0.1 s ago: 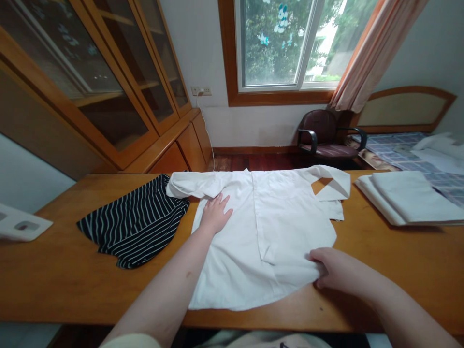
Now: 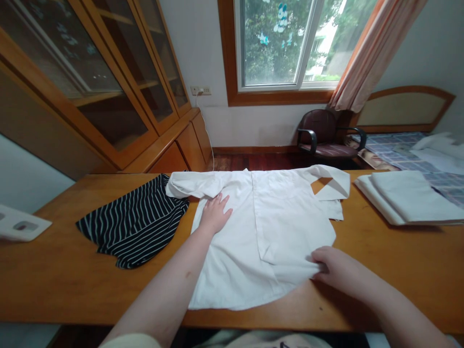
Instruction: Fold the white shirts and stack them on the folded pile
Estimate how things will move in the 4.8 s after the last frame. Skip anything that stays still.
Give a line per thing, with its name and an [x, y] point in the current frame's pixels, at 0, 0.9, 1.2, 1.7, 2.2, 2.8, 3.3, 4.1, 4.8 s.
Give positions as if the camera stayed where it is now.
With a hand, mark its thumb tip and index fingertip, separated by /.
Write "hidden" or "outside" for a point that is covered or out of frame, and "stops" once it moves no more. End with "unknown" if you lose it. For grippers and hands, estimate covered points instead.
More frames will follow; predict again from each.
white long-sleeved button-up shirt: [257, 220] [257, 221] [258, 220] [257, 219] [258, 219] [259, 220] [257, 222] [257, 227] [259, 232]
right hand: [320, 276]/[316, 273] [292, 283]/[281, 262] [287, 323]/[264, 277] [285, 256]/[281, 245] [286, 294]/[273, 263] [293, 275]/[280, 253] [261, 201]/[265, 188] [260, 210]/[266, 193] [262, 217]/[268, 200]

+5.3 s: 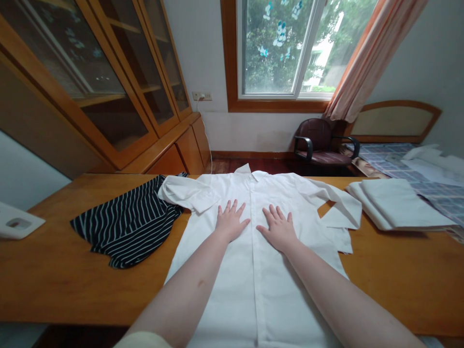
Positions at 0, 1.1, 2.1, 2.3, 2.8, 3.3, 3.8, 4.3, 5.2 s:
white long-sleeved button-up shirt: [253, 241] [253, 240] [254, 247] [252, 250] [253, 251] [253, 248] stops
left hand: [249, 219]/[244, 204] [209, 207]/[204, 204] [240, 226]/[239, 209] [239, 230]/[238, 213] [239, 232]/[235, 214] [228, 214]/[228, 208] [230, 214]/[229, 215] [250, 224]/[251, 226] [213, 203]/[212, 196]

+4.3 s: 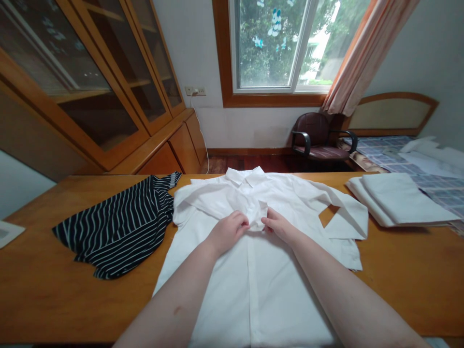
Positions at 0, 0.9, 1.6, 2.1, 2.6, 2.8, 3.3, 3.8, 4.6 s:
left hand: [247, 226]/[248, 228] [206, 205]/[205, 198] [212, 197]/[203, 187] [225, 231]/[225, 225] [184, 208]/[180, 210] [190, 214]/[180, 209] [179, 212]/[180, 208] [181, 217]/[180, 210] [180, 220]/[179, 217]
right hand: [259, 219]/[254, 214] [297, 203]/[284, 199] [296, 205]/[294, 203] [277, 209]/[281, 200] [279, 206]/[286, 208] [282, 204]/[287, 210] [281, 215]/[283, 219] [282, 217]/[285, 221] [290, 231]/[296, 232]

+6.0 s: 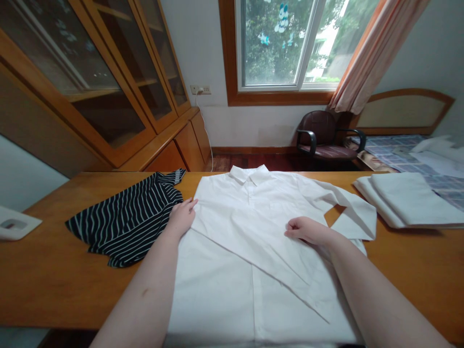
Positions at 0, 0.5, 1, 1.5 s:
left hand: [191, 209]/[196, 200] [213, 218]/[212, 204] [191, 207]/[190, 201] [190, 205]/[189, 198]

